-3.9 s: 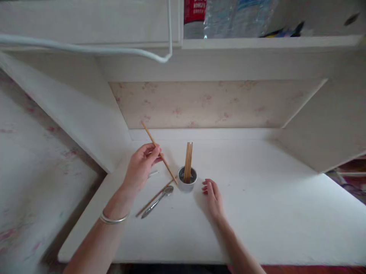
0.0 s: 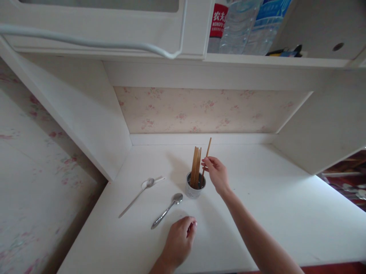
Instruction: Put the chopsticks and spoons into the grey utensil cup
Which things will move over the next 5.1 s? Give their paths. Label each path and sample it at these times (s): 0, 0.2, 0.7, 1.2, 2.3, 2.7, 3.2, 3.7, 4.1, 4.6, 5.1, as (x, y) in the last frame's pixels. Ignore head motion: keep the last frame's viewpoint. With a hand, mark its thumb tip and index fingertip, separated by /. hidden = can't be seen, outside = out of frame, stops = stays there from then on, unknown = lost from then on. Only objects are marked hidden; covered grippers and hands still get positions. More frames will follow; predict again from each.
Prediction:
wooden chopstick: (206, 160) (202, 163) (201, 166) hidden hidden hidden hidden hidden hidden hidden hidden
long slim metal spoon: (138, 196) (138, 196) (138, 196) (138, 196) (172, 170) (190, 171) stops
metal spoon with patterned handle: (168, 210) (168, 210) (168, 210) (168, 210) (168, 210) (168, 210) (168, 210) (168, 210) (168, 210) (176, 208) (176, 206)
left hand: (195, 224)/(199, 227) (195, 224)/(199, 227) (195, 224)/(199, 227) (165, 204)/(167, 205) (177, 167)/(174, 171) (194, 169)/(193, 173) (192, 175)/(191, 175) (191, 175)/(189, 174) (191, 177)/(189, 174) (190, 176)/(191, 174) (188, 176)/(188, 175)
right hand: (206, 158)/(204, 160) (202, 161)/(200, 163) (201, 166)/(199, 168) (211, 178)/(209, 177) (212, 192)/(209, 192) (212, 191)/(209, 193) (211, 192)/(207, 193) (199, 204)/(195, 206) (176, 209)/(173, 210) (181, 211)/(177, 212) (183, 209)/(178, 209)

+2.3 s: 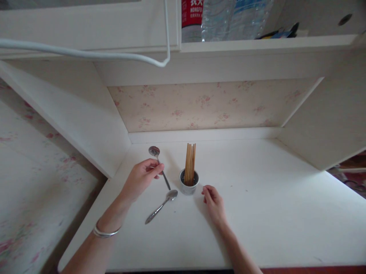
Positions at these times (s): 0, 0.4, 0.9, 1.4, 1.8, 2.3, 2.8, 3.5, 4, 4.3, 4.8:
long slim metal spoon: (161, 167) (182, 168) stops
metal spoon with patterned handle: (162, 205) (162, 205) (162, 205) (162, 205) (162, 205) (169, 204) (170, 202) (210, 209) (207, 163) (199, 162) (196, 161)
left hand: (164, 165)/(163, 168) (185, 166)/(185, 170) (184, 172)/(183, 172) (184, 172)/(182, 171) (184, 174)/(182, 171) (182, 173)/(184, 171) (180, 173)/(181, 172) (163, 184)/(165, 185) (165, 194)/(167, 194) stops
right hand: (205, 189)/(203, 189) (205, 188)/(203, 190) (204, 189)/(201, 190) (191, 200)/(188, 202) (169, 206)/(167, 206) (174, 207)/(170, 207) (177, 205)/(172, 205) (210, 207)/(213, 200) (206, 161)/(207, 158) (197, 159)/(198, 158) (193, 160)/(195, 158)

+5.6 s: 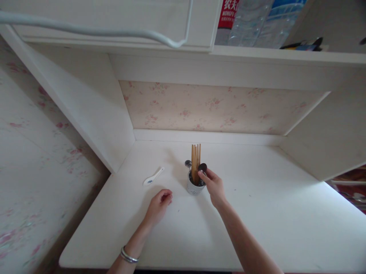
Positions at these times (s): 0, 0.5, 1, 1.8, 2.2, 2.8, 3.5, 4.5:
long slim metal spoon: (189, 168) (189, 168) (189, 168) (189, 168) (189, 168) (189, 168) (189, 168) (246, 153)
metal spoon with patterned handle: (201, 174) (202, 172) (202, 172) (202, 172) (202, 172) (202, 172) (202, 172) (259, 161)
white ceramic spoon: (153, 177) (153, 178) (152, 179) (171, 170) (194, 171) (198, 179) (198, 179) (250, 164)
grey utensil cup: (196, 183) (196, 183) (196, 183) (196, 183) (196, 183) (196, 183) (196, 183) (245, 168)
bunch of chopsticks and spoons: (196, 164) (196, 164) (196, 164) (196, 164) (196, 164) (196, 164) (196, 164) (255, 152)
left hand: (171, 195)/(172, 195) (160, 176)/(166, 178) (156, 171)/(155, 175) (172, 169)/(170, 170) (194, 166)/(191, 171) (196, 176)/(193, 175) (182, 193)/(177, 198) (183, 198)/(183, 202)
right hand: (200, 172)/(200, 167) (216, 183)/(214, 178) (215, 189)/(213, 186) (213, 190)/(209, 188) (214, 190)/(210, 188) (205, 198)/(208, 186) (197, 191)/(196, 189) (245, 170)/(248, 169)

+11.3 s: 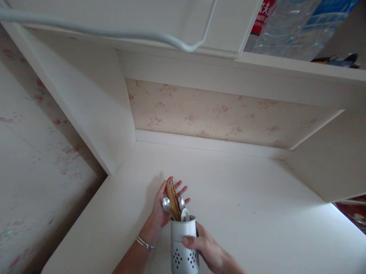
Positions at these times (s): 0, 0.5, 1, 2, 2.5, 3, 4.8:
white ceramic spoon: (185, 215) (188, 206) (184, 200) (179, 202) (176, 206) (160, 181) hidden
grey utensil cup: (185, 245) (191, 245) (192, 238) (185, 244) (177, 253) (192, 260) hidden
bunch of chopsticks and spoons: (174, 202) (179, 203) (176, 198) (174, 201) (173, 209) (161, 195) (155, 152)
left hand: (167, 181)/(172, 177) (172, 184)/(178, 182) (169, 184)/(175, 182) (177, 190)/(172, 181) (178, 189)/(174, 182) (162, 165)/(160, 167) (160, 144)/(159, 139)
right hand: (185, 241)/(179, 227) (191, 233)/(182, 226) (195, 220)/(183, 233) (188, 229)/(178, 227) (181, 251)/(170, 238) (200, 266)/(184, 246) unknown

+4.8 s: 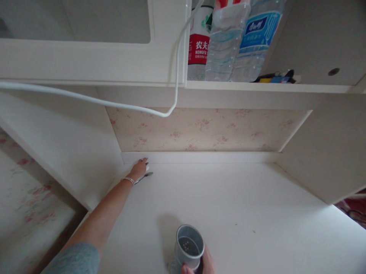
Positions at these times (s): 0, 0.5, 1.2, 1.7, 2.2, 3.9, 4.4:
grey utensil cup: hidden (187, 255) (187, 258) (186, 263) (186, 261) (166, 167) (167, 168)
bunch of chopsticks and spoons: (143, 174) (139, 185) (144, 182) (136, 186) (134, 187) stops
left hand: (147, 165)/(147, 159) (148, 164)/(146, 161) (136, 173)/(130, 171) (150, 185)/(152, 181) (144, 187)/(148, 181) unknown

